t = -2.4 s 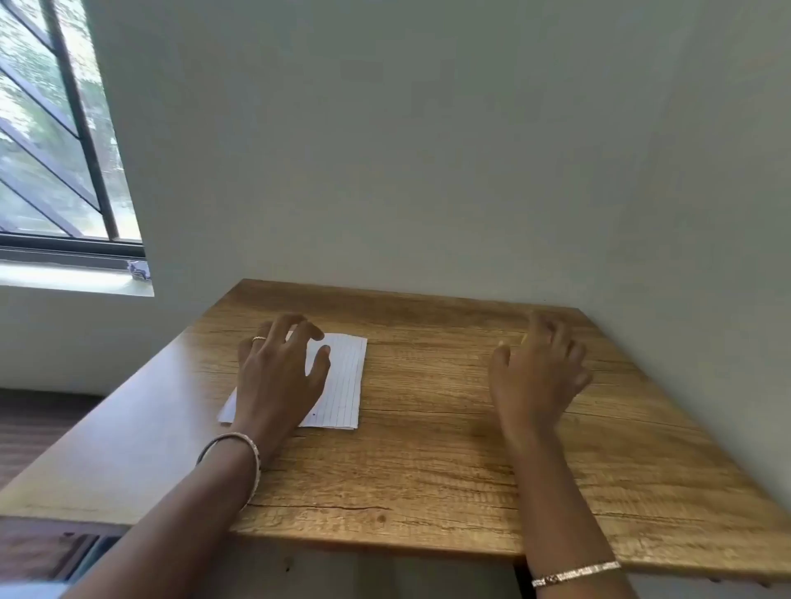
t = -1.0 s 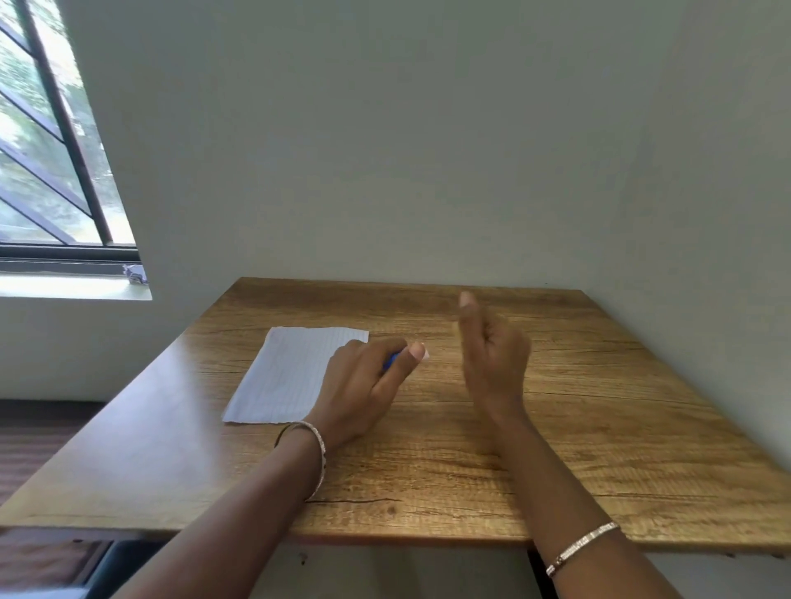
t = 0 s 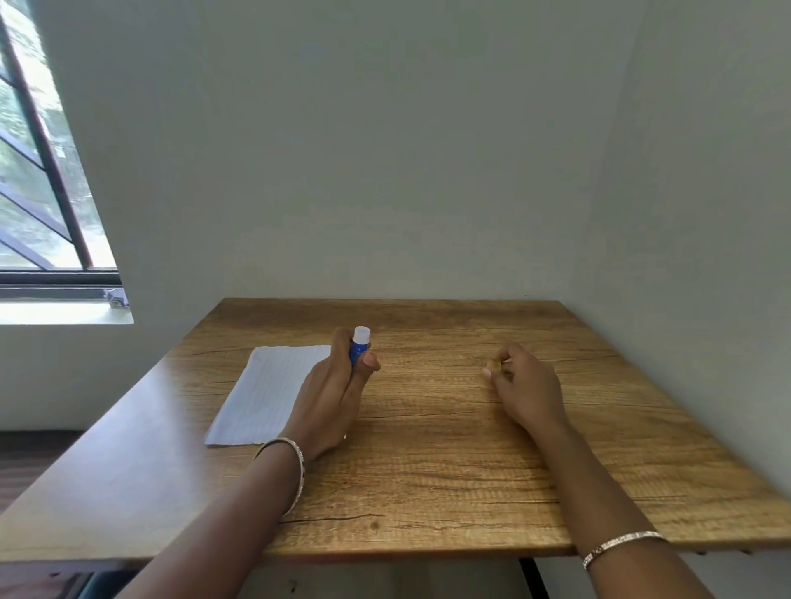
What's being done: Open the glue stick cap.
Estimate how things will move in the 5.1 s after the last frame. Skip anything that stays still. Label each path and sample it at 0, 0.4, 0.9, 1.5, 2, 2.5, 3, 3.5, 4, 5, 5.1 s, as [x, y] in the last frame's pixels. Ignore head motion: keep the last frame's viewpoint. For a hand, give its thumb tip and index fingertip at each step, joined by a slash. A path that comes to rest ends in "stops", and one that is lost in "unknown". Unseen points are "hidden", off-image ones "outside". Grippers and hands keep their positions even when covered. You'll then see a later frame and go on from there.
blue glue stick: [358, 351] [384, 346] [423, 338] [419, 331] [427, 330] [436, 331] [432, 328] stops
left hand: [372, 350]/[366, 349] [393, 348]/[387, 343] [429, 328]/[425, 334] [422, 323]/[426, 331] [434, 323]/[438, 329] [438, 323]/[442, 326] [437, 322]/[440, 322] stops
right hand: [485, 368]/[493, 364] [474, 343]/[491, 334] [434, 357]/[443, 341] [436, 343]/[442, 341] [450, 331]/[440, 360] [458, 326]/[442, 360] [459, 330]/[441, 350] [452, 332]/[442, 352] [443, 344]/[449, 338] [437, 338]/[448, 324] [440, 340]/[449, 330]

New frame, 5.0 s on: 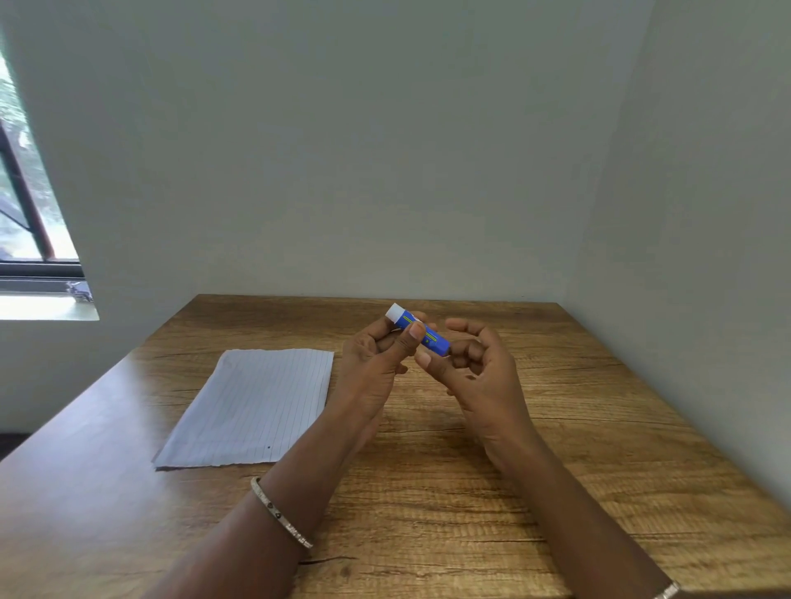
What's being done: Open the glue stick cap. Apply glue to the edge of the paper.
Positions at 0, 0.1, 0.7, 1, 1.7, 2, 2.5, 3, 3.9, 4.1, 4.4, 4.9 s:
blue glue stick: [419, 330] [421, 330] [419, 330] [421, 331] [420, 330] [421, 332] [424, 333] [427, 355] [512, 397] stops
left hand: [424, 328]/[428, 322] [425, 329]/[428, 321] [424, 328]/[427, 321] [425, 330]/[428, 324] [424, 328]/[427, 320] [423, 330]/[428, 321] [427, 333]/[429, 324] [444, 359]/[441, 345] [460, 393]/[456, 391] [428, 387]/[424, 386] [243, 382]/[235, 373] [226, 410]/[209, 389]
right hand: [425, 346]/[438, 330] [430, 348]/[440, 337] [434, 346]/[435, 346] [445, 335]/[422, 346] [426, 353]/[435, 338] [449, 335]/[423, 358] [432, 356]/[436, 346] [430, 377]/[430, 366] [498, 428]/[514, 403] [521, 428]/[534, 409] [358, 412]/[365, 426] [290, 400]/[322, 384]

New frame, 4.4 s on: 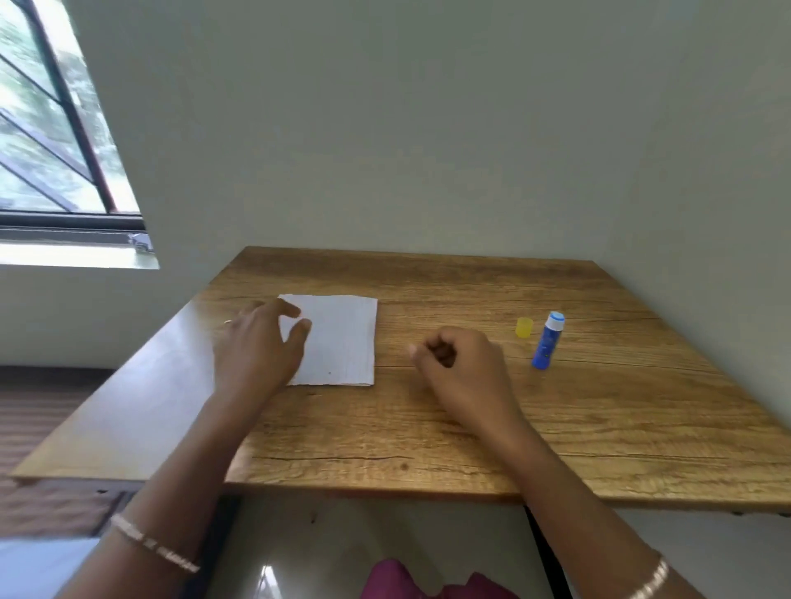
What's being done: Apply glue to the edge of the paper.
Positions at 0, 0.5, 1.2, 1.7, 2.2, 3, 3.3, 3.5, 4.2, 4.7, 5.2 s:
blue glue stick: [549, 341] [549, 341] [549, 341] [549, 341] [550, 342] [553, 305] [517, 307] [498, 318] [463, 328] [453, 336] [467, 329]
lined white paper sheet: [318, 341] [316, 339] [420, 370] [481, 421] [490, 417] [533, 392] stops
left hand: [304, 318]/[295, 311] [289, 342]/[272, 325] [291, 336]/[277, 340] [391, 382]/[388, 370] [404, 398]/[407, 385] [446, 329]/[443, 322] [444, 346]/[444, 332] [441, 352]/[443, 333] [437, 351]/[448, 323] [441, 352]/[451, 319] [438, 356]/[455, 321]
right hand: [410, 344]/[415, 356] [344, 336]/[370, 324] [466, 345]/[465, 356] [530, 377]/[543, 387] [532, 338]/[547, 328] [551, 295]/[542, 303] [511, 296]/[512, 307] [487, 309]/[485, 324] [450, 324]/[456, 340] [439, 337]/[452, 351] [450, 331]/[465, 340]

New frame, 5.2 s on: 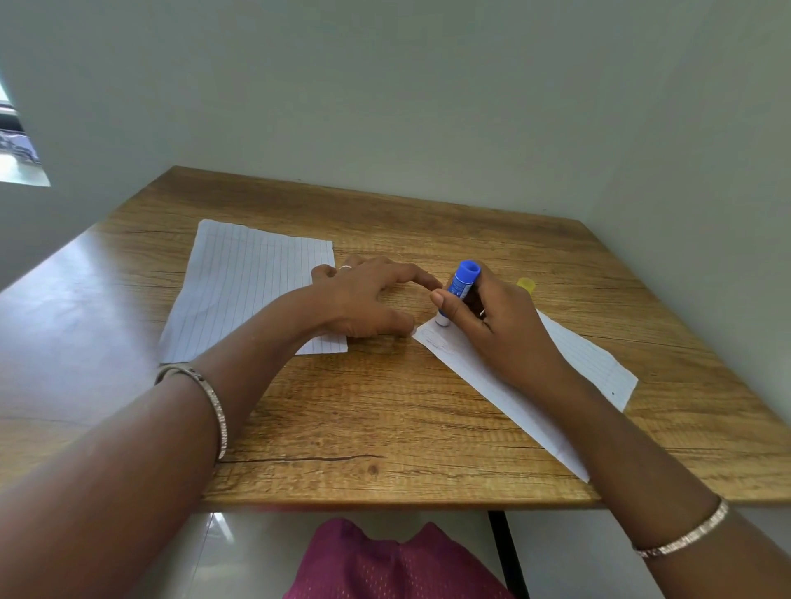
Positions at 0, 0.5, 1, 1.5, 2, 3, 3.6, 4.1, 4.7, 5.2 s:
blue glue stick: [457, 291] [460, 289] [483, 278] [498, 269] [502, 269] [517, 262] [533, 252] [441, 299] [467, 326] [493, 338]
left hand: [418, 323]/[440, 280] [415, 324]/[440, 280] [416, 326]/[445, 308] [418, 329]/[444, 312] [418, 330]/[444, 314] [420, 329]/[446, 311] [419, 329]/[446, 309] [424, 317]/[438, 303] [422, 325]/[442, 313] [420, 323]/[440, 311]
right hand: [435, 292]/[451, 303] [439, 289]/[451, 299] [462, 279]/[473, 284] [476, 271]/[489, 272] [482, 269]/[497, 280] [500, 264]/[509, 272] [516, 249]/[520, 262] [419, 299]/[441, 316] [445, 323]/[463, 340] [465, 336]/[488, 354]

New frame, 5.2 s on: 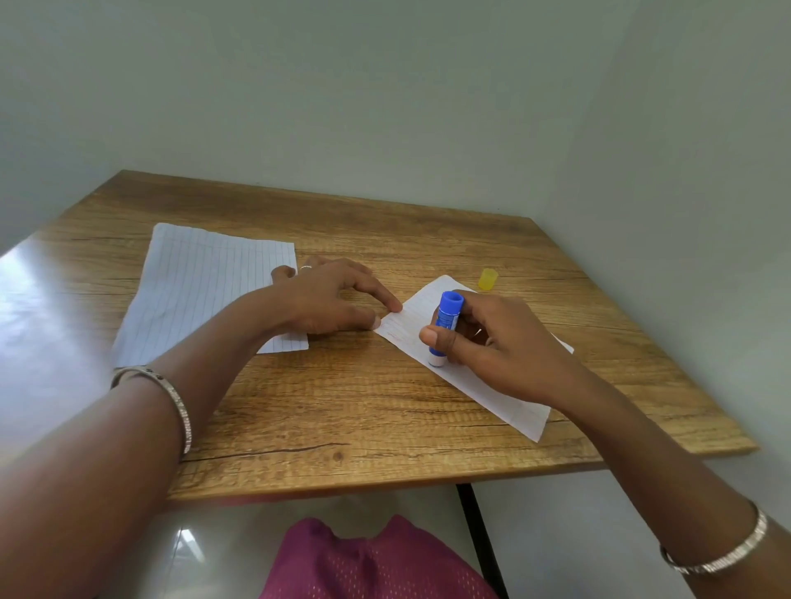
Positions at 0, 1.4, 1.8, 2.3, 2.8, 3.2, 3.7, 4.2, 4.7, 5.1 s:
blue glue stick: [445, 327] [556, 398] [607, 361] [504, 356] [483, 373] [491, 359] [483, 363] [477, 358] [476, 352] [485, 340]
lined white paper sheet: [476, 348] [476, 348] [476, 348] [433, 331] [430, 332] [432, 330] [420, 327] [414, 323] stops
left hand: [381, 319]/[400, 307] [384, 320]/[406, 304] [385, 311]/[401, 290] [427, 331]/[422, 306] [432, 365]/[424, 316] [435, 366]/[424, 316] [434, 352]/[443, 356] [445, 384]/[440, 348] [442, 373]/[436, 347] [442, 374]/[436, 348]
right hand: [422, 328]/[444, 344] [534, 405]/[540, 414] [594, 364]/[581, 359] [487, 359]/[482, 348] [463, 374]/[466, 394] [473, 355]/[475, 374] [467, 360]/[468, 376] [461, 357]/[463, 370] [459, 351]/[463, 362] [469, 339]/[472, 346]

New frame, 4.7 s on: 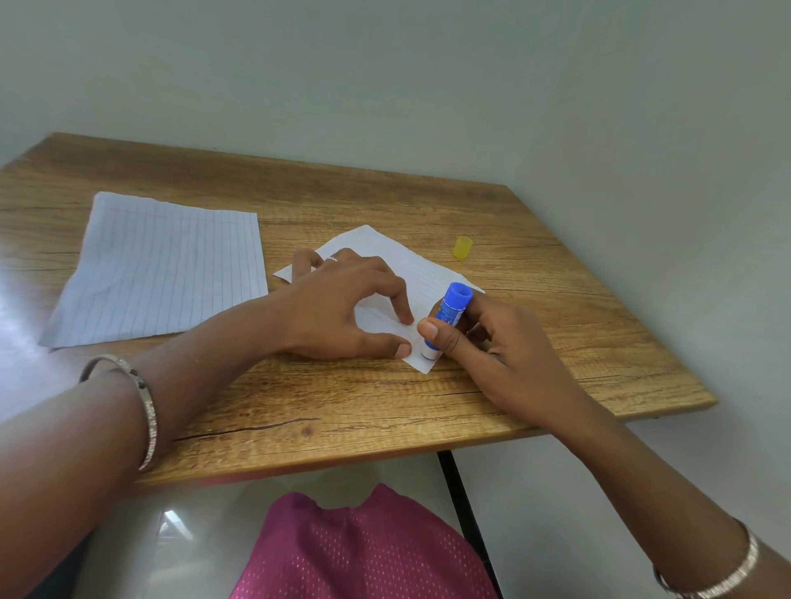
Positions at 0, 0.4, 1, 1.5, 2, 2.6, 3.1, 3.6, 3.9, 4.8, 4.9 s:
blue glue stick: [446, 320] [456, 307] [467, 289] [479, 275] [486, 266] [490, 265] [488, 254] [458, 265] [411, 222] [393, 233] [393, 234]
lined white paper sheet: [382, 291] [383, 291] [382, 290] [383, 289] [384, 290] [384, 288] [394, 301] [371, 339] stops
left hand: [411, 342]/[407, 317] [411, 343]/[407, 317] [412, 344]/[408, 315] [410, 341]/[408, 315] [408, 342]/[407, 316] [407, 340]/[406, 315] [398, 299]/[400, 325] [393, 302]/[372, 261] [390, 301]/[372, 250] stops
right hand: [428, 318]/[433, 330] [439, 306]/[443, 314] [450, 287]/[457, 296] [462, 272]/[471, 283] [469, 264]/[475, 276] [475, 260]/[482, 272] [474, 259]/[468, 255] [443, 261]/[436, 265] [393, 219]/[399, 236] [373, 231]/[394, 243] [374, 233]/[396, 244]

